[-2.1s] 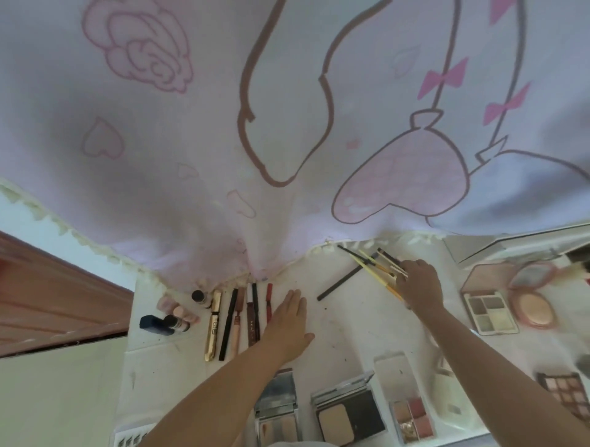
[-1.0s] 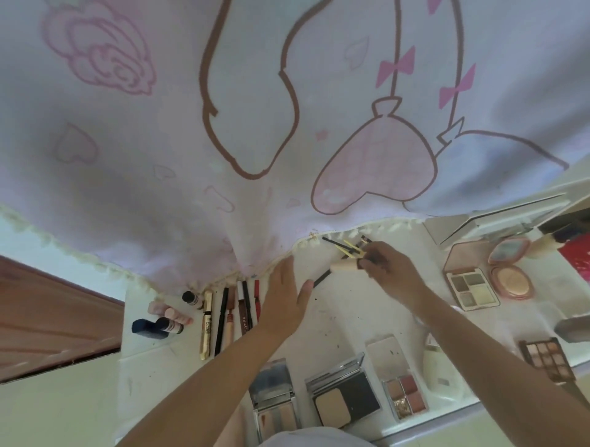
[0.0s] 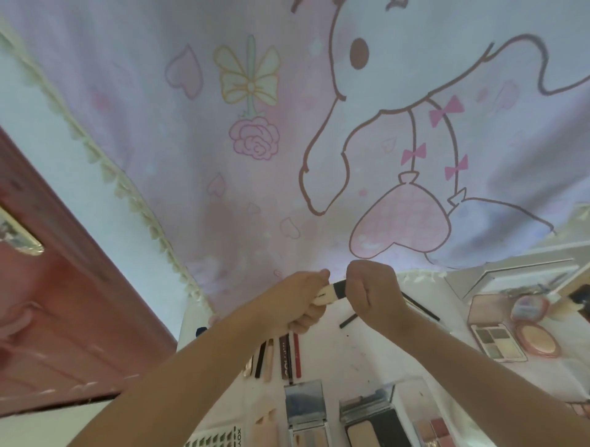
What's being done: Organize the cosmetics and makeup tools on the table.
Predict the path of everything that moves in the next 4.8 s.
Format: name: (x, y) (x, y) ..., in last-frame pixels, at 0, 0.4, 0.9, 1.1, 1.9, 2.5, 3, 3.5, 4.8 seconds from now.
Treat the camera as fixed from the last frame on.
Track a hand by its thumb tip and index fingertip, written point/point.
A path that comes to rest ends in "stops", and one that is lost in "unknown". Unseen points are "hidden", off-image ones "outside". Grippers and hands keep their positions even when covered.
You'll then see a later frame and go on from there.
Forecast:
beige concealer tube with black cap: (332, 292) (311, 275) (310, 279) (309, 282) (299, 295) (234, 319) (173, 312) (202, 322) (220, 320)
left hand: (330, 271)/(322, 299) (306, 285)/(310, 290) (301, 280)/(307, 293) (303, 278)/(310, 286) (288, 292)/(298, 298) (234, 325)/(242, 316) (190, 316)/(187, 313) (203, 332)/(210, 324) (353, 344)/(334, 320)
right hand: (344, 270)/(355, 294) (334, 246)/(333, 270) (320, 274)/(313, 264) (319, 266)/(325, 284) (310, 286)/(308, 294) (275, 313)/(268, 304) (263, 353)/(269, 333) (252, 343)/(262, 326) (433, 317)/(429, 315)

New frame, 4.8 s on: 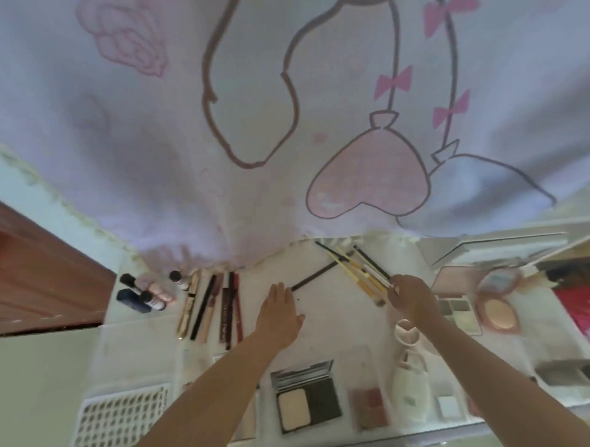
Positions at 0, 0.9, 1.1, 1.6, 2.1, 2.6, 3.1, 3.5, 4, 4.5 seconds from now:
silver makeup pen: (375, 273) (411, 257) (410, 240) (463, 185) (410, 147) (351, 106) (324, 125) (315, 156) (281, 219) (253, 285)
left hand: (300, 310)/(285, 283) (385, 261)/(375, 251) (380, 251)/(361, 252) (390, 189)/(356, 199) (335, 143)/(324, 174) (293, 117)/(274, 143) (269, 134)/(252, 162) (265, 156)/(252, 185) (252, 217)/(249, 232) (246, 293)/(235, 297)
right hand: (393, 286)/(390, 283) (425, 240)/(422, 251) (415, 199)/(430, 237) (477, 109)/(518, 173) (419, 122)/(407, 128) (369, 91)/(367, 129) (343, 133)/(336, 101) (335, 155)/(322, 119) (321, 210)/(313, 194) (353, 278)/(353, 277)

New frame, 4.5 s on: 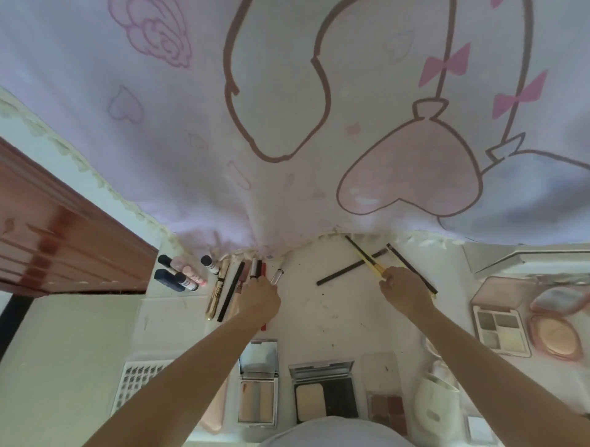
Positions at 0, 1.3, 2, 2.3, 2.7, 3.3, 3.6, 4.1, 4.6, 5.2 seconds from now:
slim black eyeliner pen: (412, 269) (408, 265) (367, 310) (301, 275) (339, 274) (350, 280) (331, 293) (296, 288) (291, 284) (288, 283)
long dark eyebrow pencil: (350, 267) (350, 267) (350, 267) (350, 267) (350, 267) (350, 267) (350, 267) (350, 267) (335, 270) (336, 267)
left hand: (271, 283)/(261, 286) (364, 273)/(359, 248) (353, 315)/(343, 306) (288, 285)/(282, 289) (325, 285)/(315, 285) (323, 291)/(314, 289) (307, 304)/(299, 305) (282, 297)/(274, 301) (287, 293)/(280, 297) (329, 273)/(318, 276)
right hand: (383, 279)/(384, 277) (432, 272)/(424, 281) (393, 320)/(385, 329) (508, 292)/(496, 310) (408, 280)/(397, 284) (385, 286)/(377, 291) (353, 282)/(342, 284) (287, 268)/(280, 269) (374, 296)/(358, 282) (349, 271)/(347, 274)

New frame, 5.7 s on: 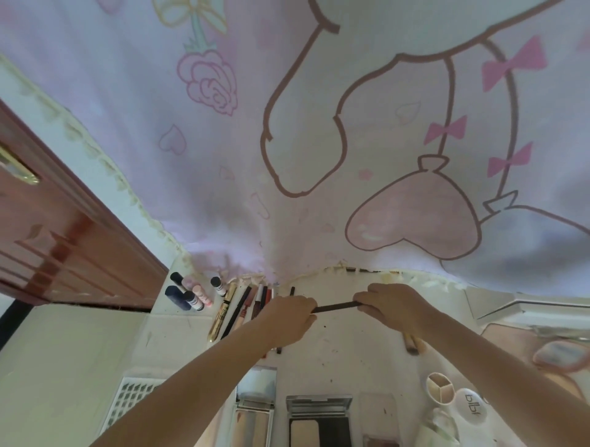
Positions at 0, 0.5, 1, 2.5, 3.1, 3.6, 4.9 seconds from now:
long dark eyebrow pencil: (336, 307) (354, 299) (318, 294) (301, 317) (298, 333) (296, 337) (304, 312)
thin black and gold makeup brush: (367, 271) (367, 271) (367, 271) (367, 271) (367, 271) (369, 274) (339, 311)
pair of yellow makeup brushes: (412, 342) (412, 342) (412, 342) (412, 342) (412, 342) (412, 342) (379, 312)
left hand: (315, 305)/(311, 306) (330, 292)/(321, 306) (295, 294)/(291, 318) (303, 322)/(289, 327) (312, 305)/(304, 303) (320, 288)/(317, 264) (328, 328)/(327, 317)
right hand: (352, 300)/(345, 292) (379, 310)/(381, 286) (380, 284)/(375, 291) (323, 294)/(308, 289) (375, 292)/(366, 283) (381, 293)/(378, 270) (388, 358)/(379, 357)

